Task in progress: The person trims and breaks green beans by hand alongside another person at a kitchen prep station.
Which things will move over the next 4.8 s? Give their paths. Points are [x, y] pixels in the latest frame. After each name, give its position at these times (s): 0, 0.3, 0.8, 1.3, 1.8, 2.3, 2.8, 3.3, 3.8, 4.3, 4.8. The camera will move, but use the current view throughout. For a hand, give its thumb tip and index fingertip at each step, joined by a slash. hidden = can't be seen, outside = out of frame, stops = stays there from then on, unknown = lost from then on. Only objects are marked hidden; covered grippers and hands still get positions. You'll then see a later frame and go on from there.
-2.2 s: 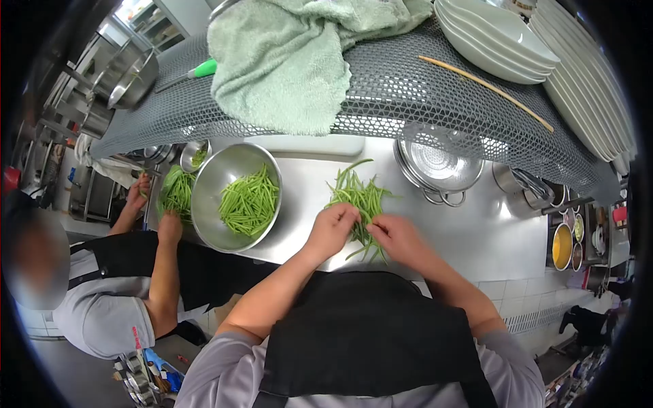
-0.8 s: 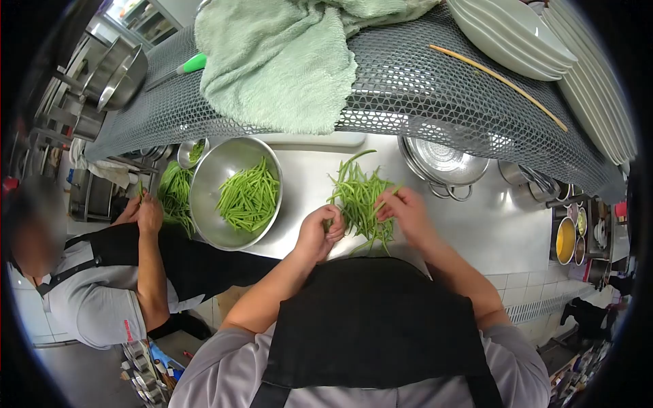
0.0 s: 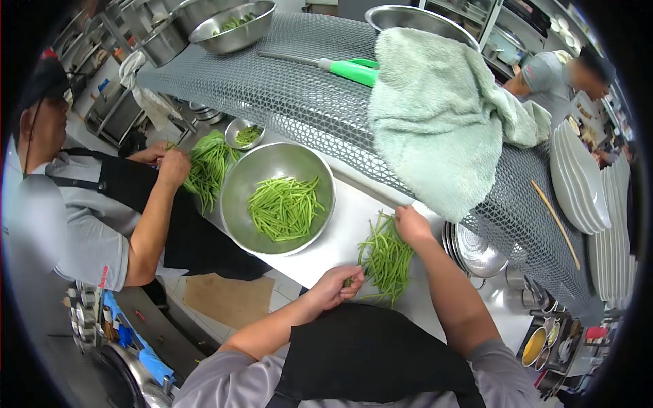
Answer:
long curved green bean: [390, 215] [393, 219] [395, 221] [397, 228] [399, 236] [401, 245] [421, 234] [406, 243] [360, 256] hidden hidden
left hand: [356, 266]/[358, 277] [360, 258]/[364, 268] [359, 248]/[364, 259] [376, 257]/[374, 264] [388, 276]/[384, 275] [391, 244]/[392, 252] [372, 250]/[375, 266] [379, 250]/[378, 262] [346, 229]/[348, 239] [348, 271]/[350, 275] [351, 273]/[354, 277]
right hand: [398, 218]/[400, 213] [400, 225]/[402, 218] [406, 231]/[408, 224] [394, 272]/[397, 260] [398, 285]/[397, 279] [403, 250]/[397, 250] [427, 228]/[419, 231] [407, 240]/[401, 242] [365, 260]/[364, 259] [334, 205]/[345, 180] [393, 245]/[394, 242]

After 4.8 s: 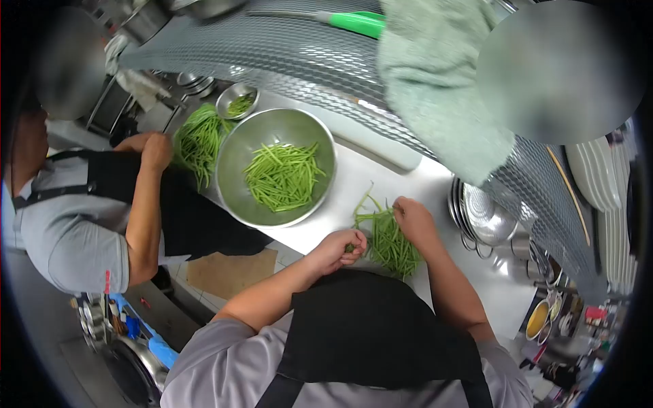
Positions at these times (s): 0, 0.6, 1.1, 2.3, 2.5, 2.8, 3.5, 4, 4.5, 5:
green bean: [391, 208] [393, 234] [386, 239] [420, 220] [426, 223] [391, 209] hidden hidden hidden hidden
green bean: hidden hidden hidden hidden hidden hidden [378, 232] [400, 231] [396, 240] [435, 221]
left hand: [357, 242]/[360, 246] [389, 241]/[379, 248] [378, 241]/[378, 249] [392, 224]/[392, 232] [374, 211]/[375, 220] [349, 229]/[351, 235] [354, 219]/[357, 227] [393, 218]/[388, 230] [394, 226]/[389, 235] [389, 231]/[389, 239]
right hand: [399, 211]/[400, 208] [392, 245]/[393, 240] [386, 249]/[393, 249] [415, 223]/[411, 226] [407, 223]/[404, 226] [381, 214]/[379, 215] [380, 229]/[386, 230] [404, 242]/[409, 243] [399, 246]/[402, 246] [430, 225]/[424, 228]

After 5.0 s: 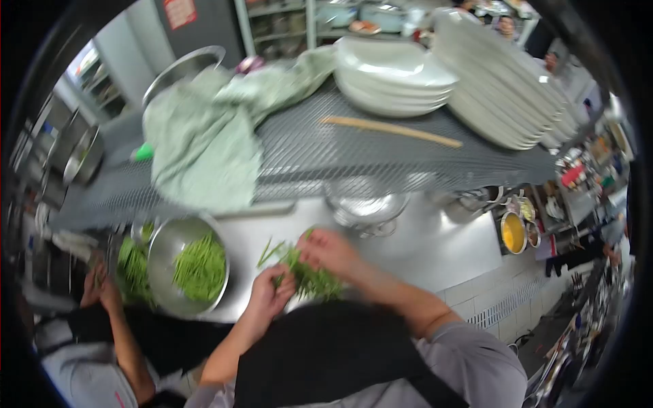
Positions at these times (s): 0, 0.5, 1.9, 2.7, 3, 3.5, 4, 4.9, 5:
green bean: hidden hidden [272, 259] [303, 234] [303, 242] [298, 258] [293, 274] [299, 278] [299, 276]
left hand: [280, 268]/[284, 274] [286, 266]/[294, 277] [287, 293]/[296, 292] [291, 265]/[301, 269] [292, 263]/[300, 272] [285, 265]/[289, 271] [275, 267]/[283, 266] [295, 281]/[298, 287] [294, 279]/[296, 284]
right hand: [300, 245]/[299, 249] [300, 244]/[299, 246] [278, 257]/[275, 252] [302, 234]/[305, 238] [298, 243]/[300, 244] [293, 281]/[291, 274] [300, 276]/[306, 275] [305, 280]/[312, 279] [304, 279]/[312, 279]

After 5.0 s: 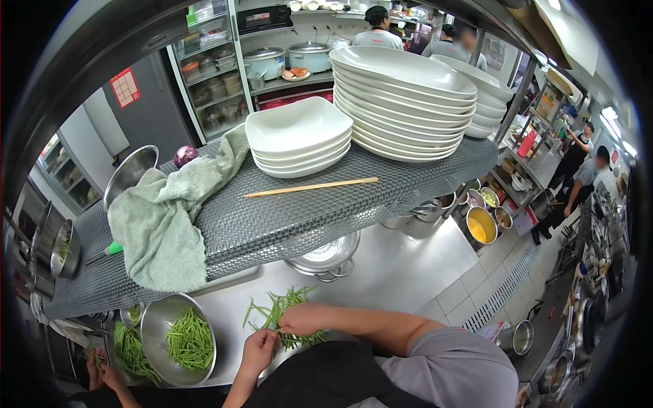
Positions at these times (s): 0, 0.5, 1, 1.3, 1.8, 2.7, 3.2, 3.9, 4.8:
green bean: [278, 330] [267, 327] [256, 322] [257, 326] [200, 327] hidden hidden hidden hidden
green bean: hidden hidden hidden hidden hidden [254, 326] [254, 322] [254, 326] [264, 306]
left hand: [274, 334]/[278, 338] [266, 330]/[267, 333] [242, 320]/[254, 321] [246, 321]/[256, 328] [262, 343]/[266, 345] [243, 321]/[252, 330] [248, 320]/[255, 329] [246, 327]/[249, 334] [249, 324]/[256, 330]
right hand: [283, 332]/[291, 330] [282, 334]/[284, 333] [263, 324]/[264, 322] [262, 327]/[265, 323] [217, 328]/[212, 319] [253, 319]/[252, 317] [259, 324]/[261, 321] [256, 320]/[257, 319] [262, 310]/[259, 307]

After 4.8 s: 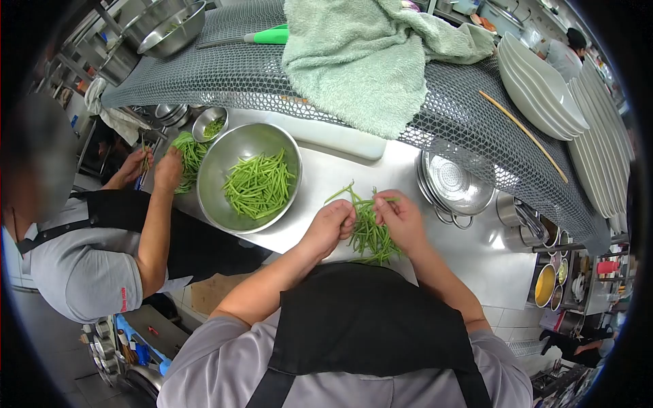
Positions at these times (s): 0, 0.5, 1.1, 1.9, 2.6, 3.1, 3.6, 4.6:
green bean: [382, 201] [359, 197] hidden hidden hidden hidden hidden hidden
green bean: hidden hidden [336, 215] [331, 201] [357, 213] [366, 202] [380, 194] [371, 199]
left hand: [352, 207]/[354, 219] [324, 208]/[327, 215] [305, 214]/[310, 218] [315, 204]/[324, 210] [351, 208]/[350, 216] [348, 217]/[348, 226] [352, 218]/[360, 221] [342, 204]/[345, 209]
right hand: [377, 203]/[374, 198] [372, 195]/[363, 194] [337, 212]/[345, 207] [334, 186]/[340, 188] [364, 218]/[368, 217] [370, 198]/[367, 201] [383, 187]/[379, 190] [376, 199]/[373, 197]

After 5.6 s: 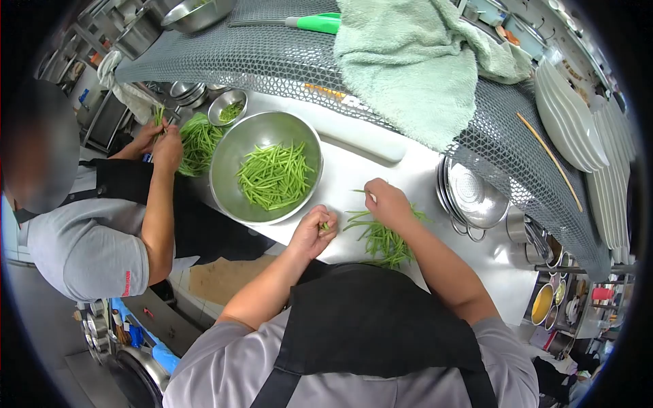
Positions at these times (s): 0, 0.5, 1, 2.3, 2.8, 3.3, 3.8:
green bean: [369, 195] [378, 212] [374, 209] [389, 208] [364, 199] hidden hidden
left hand: [328, 215]/[320, 219] [369, 205]/[370, 214] [363, 207]/[365, 213] [368, 204]/[370, 213] [352, 220]/[348, 228] [340, 228]/[343, 232] [363, 194]/[369, 204]
right hand: [370, 197]/[370, 195] [389, 216]/[391, 214] [379, 217]/[381, 214] [390, 209]/[392, 205] [359, 206]/[362, 201] [381, 197]/[383, 192] [383, 199]/[385, 194]

